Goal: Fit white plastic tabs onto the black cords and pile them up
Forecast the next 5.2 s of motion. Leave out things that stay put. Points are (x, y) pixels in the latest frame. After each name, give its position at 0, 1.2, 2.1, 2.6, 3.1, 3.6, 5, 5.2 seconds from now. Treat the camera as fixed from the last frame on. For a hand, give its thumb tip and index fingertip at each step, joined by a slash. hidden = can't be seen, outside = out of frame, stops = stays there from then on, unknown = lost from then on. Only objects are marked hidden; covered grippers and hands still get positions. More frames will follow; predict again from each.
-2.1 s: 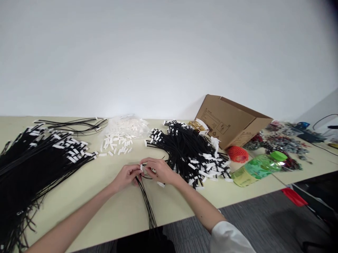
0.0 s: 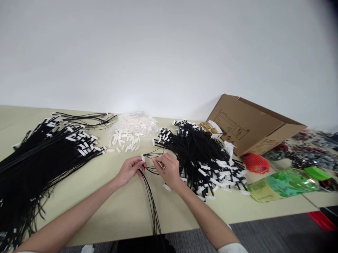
black cord bundle with white tabs: (144, 176) (144, 177) (143, 177) (145, 184) (146, 185) (144, 178) stops
left hand: (146, 162)/(146, 165) (145, 161)/(146, 164) (147, 164)/(147, 170) (150, 170)/(149, 174) (150, 170)/(150, 171) (141, 159)/(139, 158) (144, 164)/(142, 159) (143, 164)/(141, 159)
right hand: (155, 160)/(154, 163) (153, 162)/(154, 167) (153, 162)/(153, 163) (151, 168)/(148, 168) (151, 163)/(146, 163) (149, 175)/(142, 173) (145, 174)/(140, 175) (146, 175)/(139, 175)

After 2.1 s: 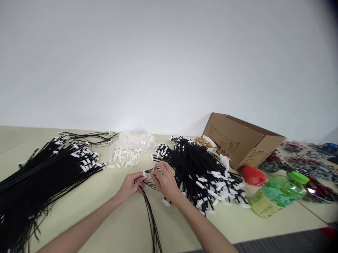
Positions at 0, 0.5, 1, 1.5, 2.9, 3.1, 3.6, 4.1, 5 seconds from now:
black cord bundle with white tabs: (143, 191) (145, 198) (146, 199) (144, 191) (144, 192) (145, 192) (146, 192) (146, 195) (147, 196)
left hand: (147, 178)/(147, 184) (150, 183)/(149, 188) (150, 183)/(149, 185) (141, 172)/(140, 171) (144, 177)/(142, 172) (143, 176)/(141, 172) (143, 174)/(143, 173) (146, 176)/(146, 179) (148, 179)/(147, 184)
right hand: (153, 175)/(153, 176) (150, 180)/(148, 181) (150, 176)/(146, 176) (149, 187)/(142, 185) (145, 187)/(140, 187) (146, 187)/(140, 187) (161, 172)/(157, 174) (167, 169)/(164, 168) (155, 179)/(154, 180)

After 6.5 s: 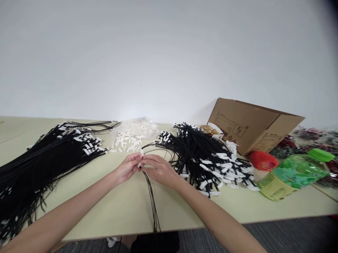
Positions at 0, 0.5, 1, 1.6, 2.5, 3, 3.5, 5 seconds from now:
black cord bundle with white tabs: (146, 175) (145, 174) (145, 174) (145, 176) (146, 178) (147, 181) (149, 184) (147, 178)
left hand: (145, 158)/(144, 160) (144, 156)/(145, 159) (145, 157)/(145, 161) (147, 158)/(145, 164) (149, 162)/(147, 166) (150, 162)/(147, 167) (150, 162)/(148, 167) (148, 159)/(146, 164)

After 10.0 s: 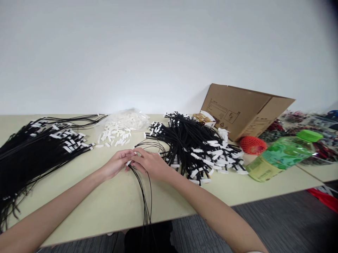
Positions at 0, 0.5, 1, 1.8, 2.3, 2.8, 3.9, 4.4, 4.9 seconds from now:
black cord bundle with white tabs: (136, 174) (134, 172) (133, 164) (133, 165) (132, 164) (133, 168) (133, 170) (130, 169) (132, 166)
left hand: (137, 156)/(138, 156) (136, 155)/(137, 155) (130, 148)/(130, 151) (129, 147)/(129, 150) (128, 148)/(129, 150) (133, 150)/(134, 157) (134, 151)/(133, 158) (130, 148)/(130, 157) (128, 147)/(127, 154)
right hand: (135, 164)/(132, 159) (134, 163)/(130, 158) (135, 159)/(139, 161) (140, 151)/(138, 154) (161, 130)/(158, 132) (159, 133)/(155, 130) (142, 150)/(137, 146) (169, 128)/(162, 124) (189, 121)/(185, 116)

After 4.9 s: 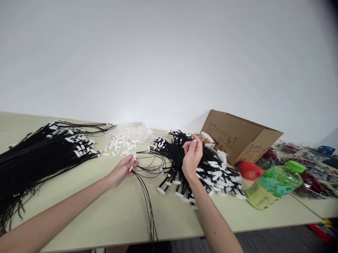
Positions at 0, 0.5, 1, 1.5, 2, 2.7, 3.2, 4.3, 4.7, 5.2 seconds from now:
left hand: (138, 157)/(135, 164) (140, 159)/(139, 167) (140, 159)/(138, 167) (140, 159)/(138, 166) (139, 159)/(138, 167) (140, 160)/(139, 167) (141, 160)/(139, 167) stops
right hand: (195, 140)/(191, 136) (159, 153)/(157, 153) (156, 156)/(153, 156) (154, 159)/(149, 156) (148, 160)/(145, 160) (149, 160)/(147, 163) stops

